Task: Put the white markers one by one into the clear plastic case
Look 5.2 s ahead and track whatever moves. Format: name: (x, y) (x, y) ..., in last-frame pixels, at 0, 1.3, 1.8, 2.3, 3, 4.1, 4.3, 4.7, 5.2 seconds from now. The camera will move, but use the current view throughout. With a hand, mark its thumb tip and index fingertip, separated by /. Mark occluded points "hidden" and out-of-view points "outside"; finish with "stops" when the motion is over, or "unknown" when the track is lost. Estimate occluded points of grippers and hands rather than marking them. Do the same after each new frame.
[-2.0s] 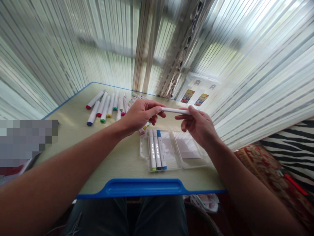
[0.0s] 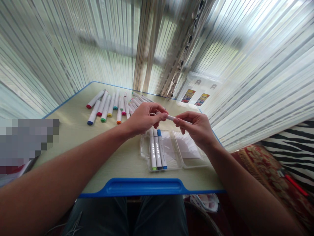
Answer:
white marker with gray ends: (173, 119) (174, 107) (174, 108) (173, 111) (174, 121) (172, 109) (172, 107) (175, 109) (174, 111)
left hand: (169, 117)/(168, 117) (159, 105)/(166, 104) (161, 106)/(166, 106) (165, 111)/(165, 110) (174, 123)/(170, 123) (159, 102)/(164, 105) (158, 104)/(165, 104) (163, 109)/(169, 107) (165, 111)/(168, 109)
right hand: (173, 121)/(175, 121) (188, 108)/(182, 108) (189, 107)/(183, 109) (185, 109)/(181, 113) (171, 123)/(174, 123) (185, 109)/(178, 108) (188, 107)/(181, 107) (189, 106)/(184, 107) (186, 108)/(182, 110)

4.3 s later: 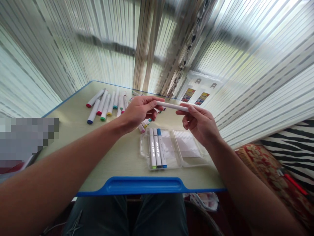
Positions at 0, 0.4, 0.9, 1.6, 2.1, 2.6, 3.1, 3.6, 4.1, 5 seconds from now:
white marker with gray ends: (172, 106) (175, 108) (174, 110) (173, 117) (175, 122) (173, 112) (174, 109) (174, 109) (175, 108) (173, 119)
left hand: (159, 103)/(166, 103) (164, 108)/(170, 106) (166, 110)/(169, 108) (172, 120)/(161, 118) (178, 130)/(168, 124) (164, 107)/(163, 109) (163, 102)/(162, 106) (163, 100)/(165, 108) (161, 103)/(168, 105) (173, 121)/(165, 121)
right hand: (188, 106)/(181, 106) (189, 105)/(184, 106) (186, 107)/(182, 109) (176, 119)/(177, 117) (169, 125)/(180, 124) (179, 114)/(177, 111) (186, 110)/(178, 107) (188, 107)/(178, 107) (190, 104)/(183, 107) (174, 119)/(176, 120)

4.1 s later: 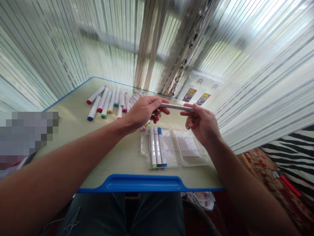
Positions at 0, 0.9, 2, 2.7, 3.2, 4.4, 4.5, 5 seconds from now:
white marker with gray ends: (177, 108) (174, 118) (176, 111) (176, 108) (177, 108) (176, 119) stops
left hand: (163, 102)/(170, 104) (174, 121)/(166, 120) (163, 107)/(167, 108) (164, 105)/(170, 105) (164, 106)/(170, 106) (176, 123)/(166, 121) (176, 123)/(166, 121) (178, 125)/(170, 122)
right hand: (192, 104)/(185, 107) (175, 118)/(178, 119) (187, 110)/(180, 109) (190, 107)/(185, 108) (190, 106)/(186, 109) (172, 122)/(179, 121) stops

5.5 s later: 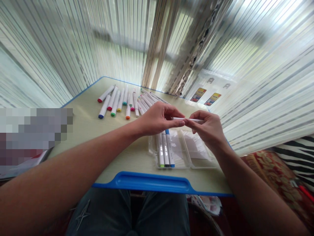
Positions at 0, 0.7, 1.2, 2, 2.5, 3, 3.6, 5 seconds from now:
white marker with gray ends: (186, 120) (181, 115) (177, 110) (178, 108) (176, 109) (180, 115) (184, 125) (180, 125)
left hand: (187, 126)/(188, 122) (179, 112)/(178, 113) (165, 102)/(169, 103) (170, 95)/(166, 104) (166, 97)/(168, 101) (189, 112)/(185, 107) (191, 136)/(195, 129) (174, 123)/(178, 122)
right hand: (181, 123)/(190, 123) (183, 117)/(184, 121) (186, 116)/(181, 112) (194, 112)/(182, 110) (186, 116)/(181, 114) (176, 130)/(176, 127) (178, 127)/(177, 122) (179, 134)/(178, 124)

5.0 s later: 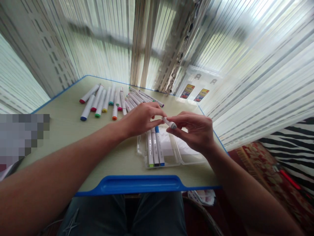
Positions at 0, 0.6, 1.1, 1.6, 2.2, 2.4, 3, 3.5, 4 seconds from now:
white marker with gray ends: (169, 123) (169, 122) (173, 120) (172, 107) (170, 135) (170, 136) (166, 146) stops
left hand: (164, 121)/(168, 119) (164, 121)/(168, 121) (166, 122)/(168, 120) (165, 102)/(165, 104) (174, 114)/(172, 107) (171, 116)/(168, 117) (167, 125)/(165, 126) (162, 137)/(159, 135) (160, 124)/(160, 124)
right hand: (167, 132)/(165, 122) (168, 132)/(167, 121) (170, 128)/(175, 121) (183, 109)/(187, 112) (169, 124)/(168, 113) (168, 125)/(167, 112) (163, 132)/(165, 122) (162, 136)/(163, 126) (163, 139)/(161, 126)

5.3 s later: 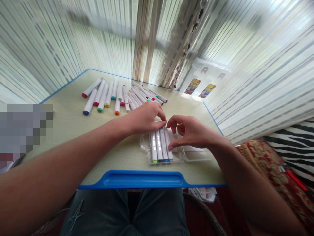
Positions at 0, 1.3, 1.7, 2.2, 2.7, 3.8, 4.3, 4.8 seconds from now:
white marker with gray-green ends: (120, 90) (120, 90) (120, 90) (120, 90) hidden hidden (167, 89) (176, 104)
left hand: (164, 123)/(167, 126) (156, 112)/(163, 110) (156, 112)/(163, 110) (155, 112)/(162, 111) (135, 92)/(140, 90) (119, 88)/(123, 80) (151, 91)/(159, 85) (163, 102)/(169, 96)
right hand: (168, 150)/(169, 132) (167, 150)/(162, 126) (167, 150)/(162, 127) (166, 132)/(164, 123) (170, 119)/(169, 120) (170, 122)/(169, 123) (181, 104)/(178, 109) (186, 100)/(184, 104)

